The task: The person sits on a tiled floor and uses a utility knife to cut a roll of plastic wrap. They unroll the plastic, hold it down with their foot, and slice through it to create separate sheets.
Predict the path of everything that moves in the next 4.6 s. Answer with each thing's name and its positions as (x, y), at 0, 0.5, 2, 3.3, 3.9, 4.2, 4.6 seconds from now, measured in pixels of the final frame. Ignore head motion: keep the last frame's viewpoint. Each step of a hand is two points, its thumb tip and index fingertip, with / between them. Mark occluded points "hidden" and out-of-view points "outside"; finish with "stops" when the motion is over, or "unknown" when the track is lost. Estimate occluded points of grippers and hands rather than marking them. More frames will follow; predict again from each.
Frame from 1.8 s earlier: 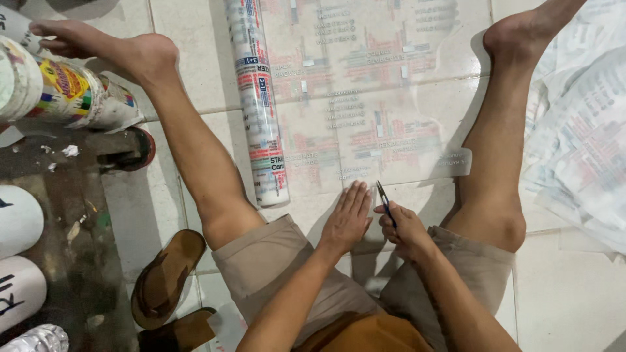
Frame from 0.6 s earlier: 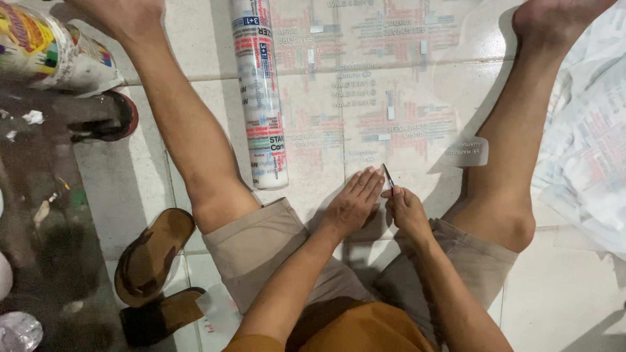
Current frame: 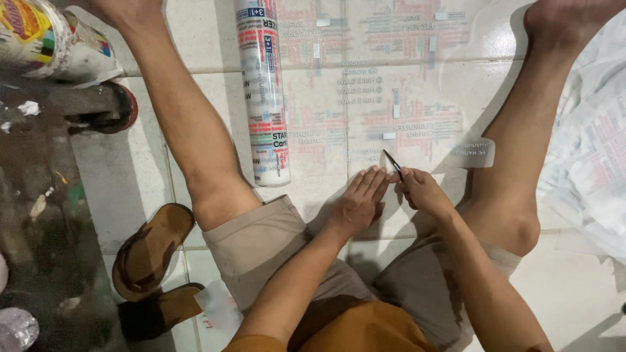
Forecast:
small blue-handled snips: (395, 165) (396, 156) (363, 134) (334, 111) (329, 109) stops
left hand: (386, 207)/(389, 181) (386, 208)/(391, 181) (384, 208)/(388, 182) (354, 200)/(351, 184) (323, 137)/(317, 110) stops
right hand: (404, 169)/(397, 189) (405, 158)/(407, 179) (372, 137)/(361, 152) (345, 119)/(336, 137) (336, 120)/(323, 136) (336, 116)/(323, 134) (334, 117)/(319, 134)

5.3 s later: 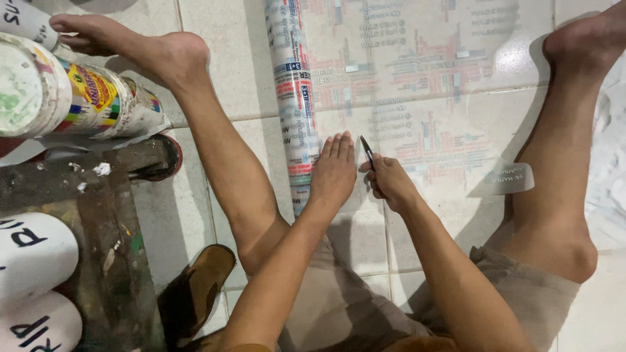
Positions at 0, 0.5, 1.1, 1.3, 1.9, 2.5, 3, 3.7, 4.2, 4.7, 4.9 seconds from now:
small blue-handled snips: (368, 152) (364, 144) (361, 131) (361, 123) (359, 114) (362, 116) (362, 108) (364, 106) (375, 103) (389, 102) (393, 100)
left hand: (354, 170)/(352, 146) (351, 165)/(352, 146) (348, 167)/(350, 152) (350, 169)/(349, 154) (346, 147)/(357, 167) (397, 194)/(389, 149) (392, 167)/(369, 135) (93, 11)/(38, 18) (102, 24)/(59, 29) (389, 174)/(365, 140) (390, 171)/(367, 141)
right hand: (378, 158)/(364, 173) (373, 152)/(357, 166) (366, 141)/(350, 153) (366, 134)/(350, 144) (361, 125)/(345, 130) (363, 126)/(347, 124) (357, 118)/(342, 115) (360, 114)/(349, 112) (373, 112)/(362, 110) (393, 113)/(380, 121) (401, 106)/(385, 119)

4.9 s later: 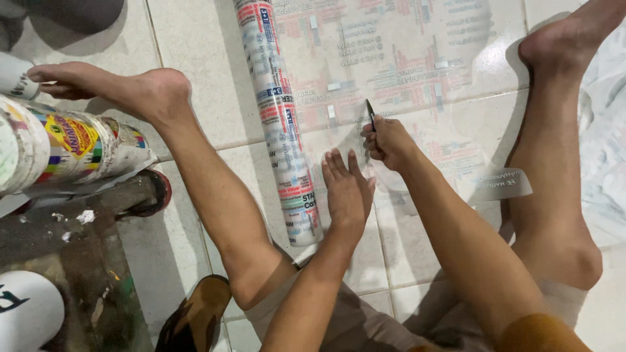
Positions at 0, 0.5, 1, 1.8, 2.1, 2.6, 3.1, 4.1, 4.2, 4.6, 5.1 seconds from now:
small blue-handled snips: (372, 115) (366, 94) (364, 78) (397, 60) (395, 45) (390, 34) (392, 31) (383, 11) (385, 12) (377, 16) (366, 17)
left hand: (377, 185)/(350, 157) (376, 183)/(350, 158) (355, 194)/(348, 161) (381, 182)/(352, 159) (365, 193)/(351, 162) (386, 110)/(366, 80) (399, 91)/(384, 62) (400, 95)/(383, 59) (404, 87)/(383, 48) (407, 71)/(384, 36) (407, 71)/(385, 39)
right hand: (380, 120)/(366, 134) (374, 103)/(359, 117) (367, 86)/(354, 82) (404, 65)/(391, 78) (403, 49)/(392, 67) (399, 39)/(387, 56) (399, 34)/(389, 52) (397, 9)/(403, 29) (398, 9)/(404, 30) (390, 14)/(398, 32) (375, 18)/(379, 43)

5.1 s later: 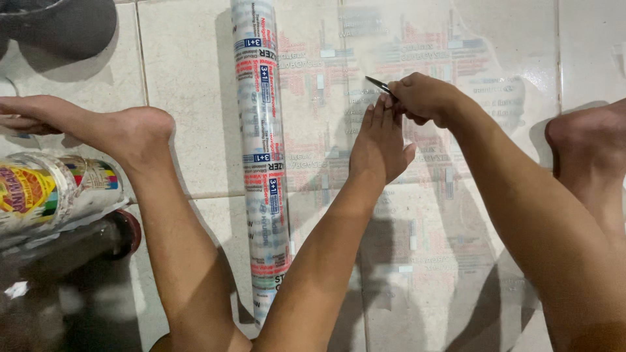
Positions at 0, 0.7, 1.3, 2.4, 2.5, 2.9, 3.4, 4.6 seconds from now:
small blue-handled snips: (381, 86) (365, 55) (350, 45) (538, 151) (538, 197) (522, 201) (525, 146) outside
translucent printed plastic sheet: (432, 154) (432, 154) (432, 154) (432, 154) (432, 154) (427, 155) (429, 142) outside
left hand: (419, 151)/(400, 110) (418, 148)/(400, 106) (420, 150)/(410, 107) (376, 189)/(364, 146) (345, 245)/(331, 203) outside/(231, 332) (284, 344)/(261, 315) unknown
right hand: (392, 89)/(392, 115) (378, 59)/(376, 85) (364, 52)/(369, 77) (530, 163)/(513, 174) (525, 205)/(516, 204) (508, 211)/(504, 211) (510, 156)/(509, 169) outside

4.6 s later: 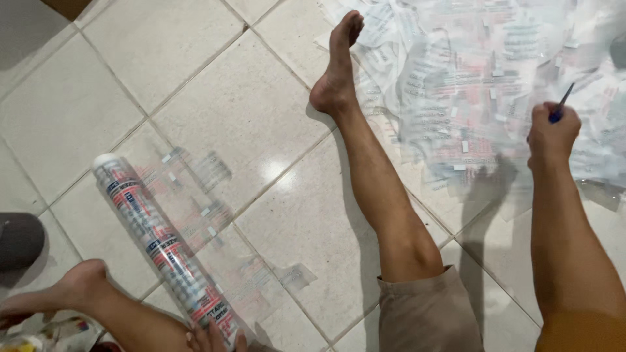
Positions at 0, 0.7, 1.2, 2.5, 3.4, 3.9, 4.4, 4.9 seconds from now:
small blue-handled snips: (561, 105) (325, 260) (391, 196) (332, 281) (333, 271) (319, 265) (311, 253) (295, 263)
roll of printed plastic film: (168, 256) (153, 262) (167, 273) (141, 310) stops
translucent printed plastic sheet: (499, 98) (445, 157) stops
translucent printed plastic sheet: (230, 230) (224, 217) (264, 206) (276, 194) stops
right hand: (541, 112)/(544, 111) (325, 275)/(329, 275) (389, 209)/(403, 221) (337, 283)/(335, 295) (343, 279)/(343, 292) (326, 266)/(332, 284) (317, 251)/(331, 257) (303, 263)/(311, 276)

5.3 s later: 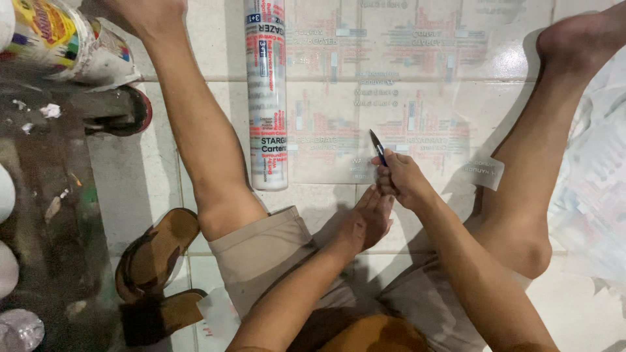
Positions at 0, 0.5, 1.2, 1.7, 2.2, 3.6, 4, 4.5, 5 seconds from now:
small blue-handled snips: (379, 148) (372, 129) (357, 126) (349, 108) (347, 87) (378, 67) (375, 49) (400, 36) (417, 18)
left hand: (394, 225)/(395, 199) (395, 225)/(397, 199) (336, 143)/(338, 114) (337, 141)/(341, 113) (342, 147)/(341, 118) (361, 126)/(355, 94) stops
right hand: (388, 155)/(374, 167) (383, 135)/(381, 153) (366, 135)/(357, 153) (356, 121)/(336, 132) (350, 100)/(331, 104) (386, 76)/(367, 90) (381, 60)/(361, 65) (402, 51)/(388, 43) (425, 25)/(406, 40)

